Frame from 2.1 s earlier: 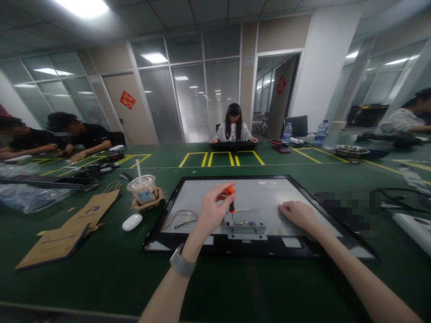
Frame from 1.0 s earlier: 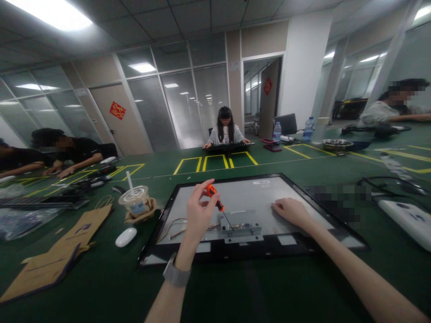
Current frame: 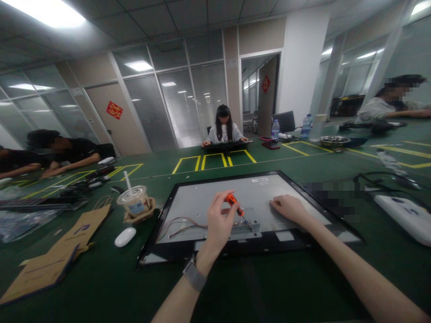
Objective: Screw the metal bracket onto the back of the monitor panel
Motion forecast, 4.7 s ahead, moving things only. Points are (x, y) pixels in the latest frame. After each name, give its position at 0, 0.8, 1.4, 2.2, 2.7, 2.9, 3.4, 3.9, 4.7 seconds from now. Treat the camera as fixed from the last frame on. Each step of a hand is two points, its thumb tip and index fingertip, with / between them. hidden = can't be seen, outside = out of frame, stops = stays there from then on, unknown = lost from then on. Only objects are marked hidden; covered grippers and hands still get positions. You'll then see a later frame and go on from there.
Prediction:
left hand: (237, 204)/(234, 193) (245, 202)/(255, 195) (238, 200)/(245, 190) (241, 201)/(244, 195) (236, 200)/(242, 195) (235, 200)/(242, 195) (244, 204)/(249, 195) (242, 203)/(245, 195) (247, 207)/(250, 197)

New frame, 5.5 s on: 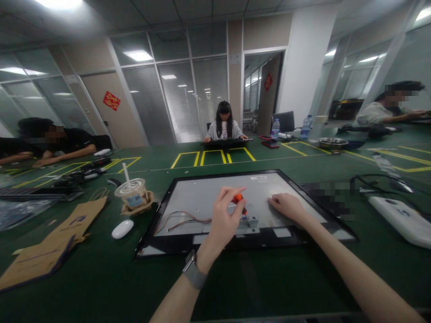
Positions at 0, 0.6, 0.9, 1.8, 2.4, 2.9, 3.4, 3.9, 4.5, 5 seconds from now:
orange and black screwdriver: (243, 208) (242, 208) (243, 209) (240, 207) (242, 208) (241, 203) (226, 200) (226, 200) (226, 200) (222, 199)
left hand: (242, 200)/(246, 189) (239, 199)/(244, 186) (244, 201)/(245, 191) (244, 200)/(241, 196) (242, 200)/(243, 192) (238, 198)/(234, 179) (230, 198)/(229, 187) (230, 198)/(229, 187) (231, 198)/(230, 187) (227, 197)/(225, 184)

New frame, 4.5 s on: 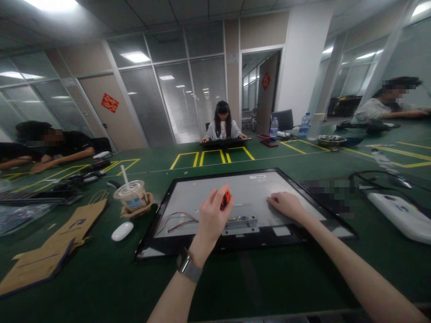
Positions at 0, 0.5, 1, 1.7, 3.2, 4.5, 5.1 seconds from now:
left hand: (230, 198)/(229, 187) (225, 197)/(224, 184) (213, 190)/(223, 188) (216, 188)/(223, 189) (212, 187)/(220, 186) (210, 186)/(218, 186) (216, 188)/(220, 190)

